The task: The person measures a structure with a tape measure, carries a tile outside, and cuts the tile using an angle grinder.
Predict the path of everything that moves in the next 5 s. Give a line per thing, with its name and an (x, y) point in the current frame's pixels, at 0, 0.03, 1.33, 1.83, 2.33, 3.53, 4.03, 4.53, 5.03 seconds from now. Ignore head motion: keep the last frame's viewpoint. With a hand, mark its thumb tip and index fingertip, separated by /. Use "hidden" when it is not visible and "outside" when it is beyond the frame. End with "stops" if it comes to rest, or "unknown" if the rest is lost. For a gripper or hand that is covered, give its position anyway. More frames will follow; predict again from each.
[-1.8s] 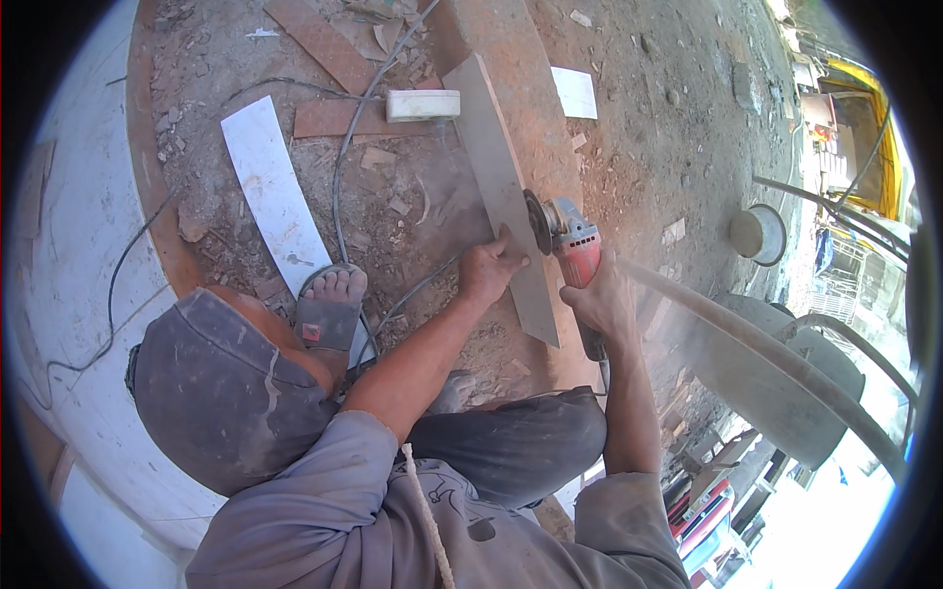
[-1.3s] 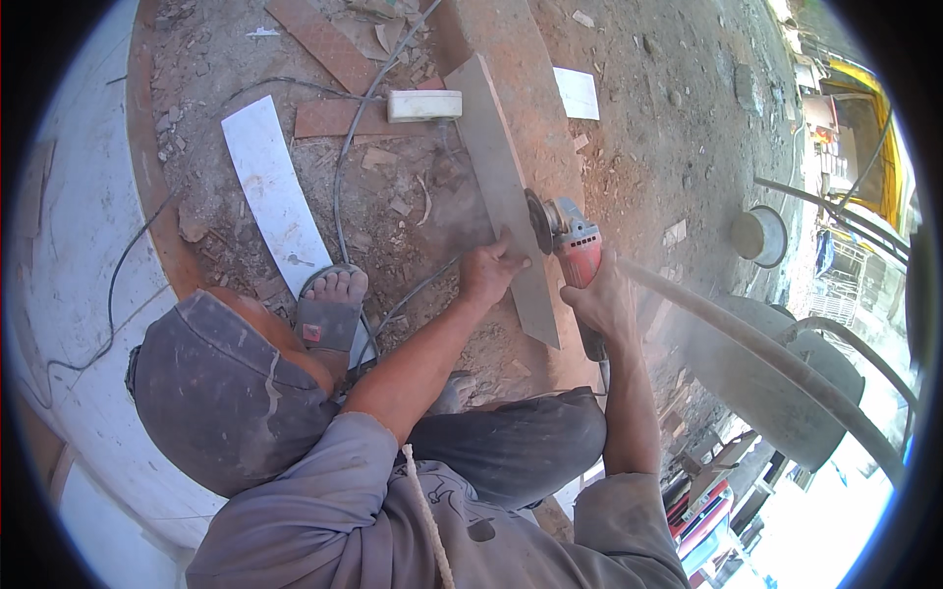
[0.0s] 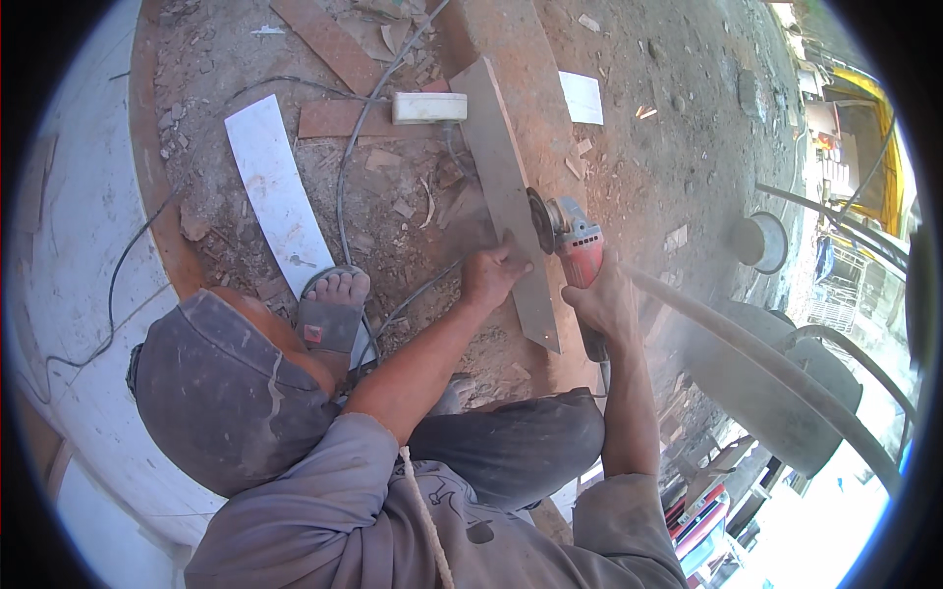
red angle grinder: (579, 253) (579, 253) (579, 243) (580, 242) (578, 241) (579, 248) (580, 241) (580, 234) (579, 231)

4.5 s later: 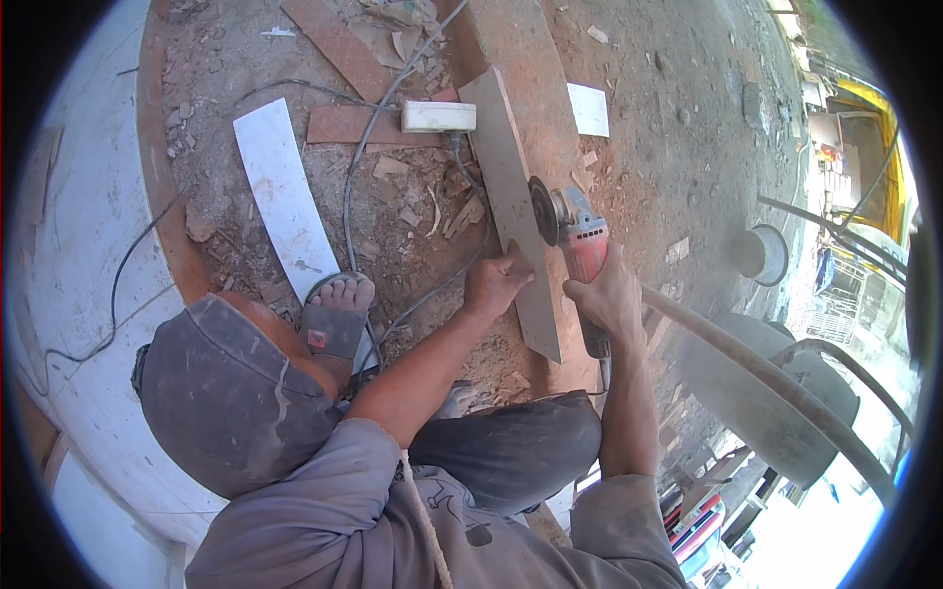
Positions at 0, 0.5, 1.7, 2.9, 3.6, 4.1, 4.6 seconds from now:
red angle grinder: (584, 246) (583, 243) (579, 241) (581, 229) stops
right hand: (575, 284)/(603, 255) (575, 282)/(602, 251) (574, 279)/(600, 250) (574, 268)/(600, 237) stops

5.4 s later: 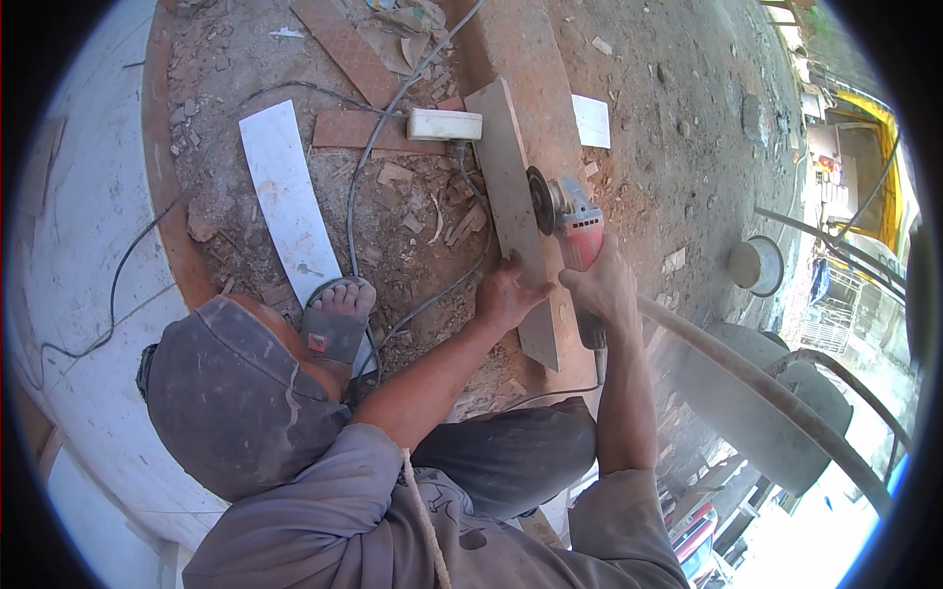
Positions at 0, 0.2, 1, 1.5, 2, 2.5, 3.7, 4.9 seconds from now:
red angle grinder: (579, 236) (579, 236) (576, 230) (580, 233) (578, 228) (578, 223) (580, 212) (578, 199)
right hand: (572, 276)/(599, 249) (571, 276)/(598, 247) (570, 269)/(598, 237) (572, 271)/(599, 242) (571, 267)/(599, 241) (573, 262)/(599, 237) (573, 251)/(601, 225) (570, 239)/(599, 214)

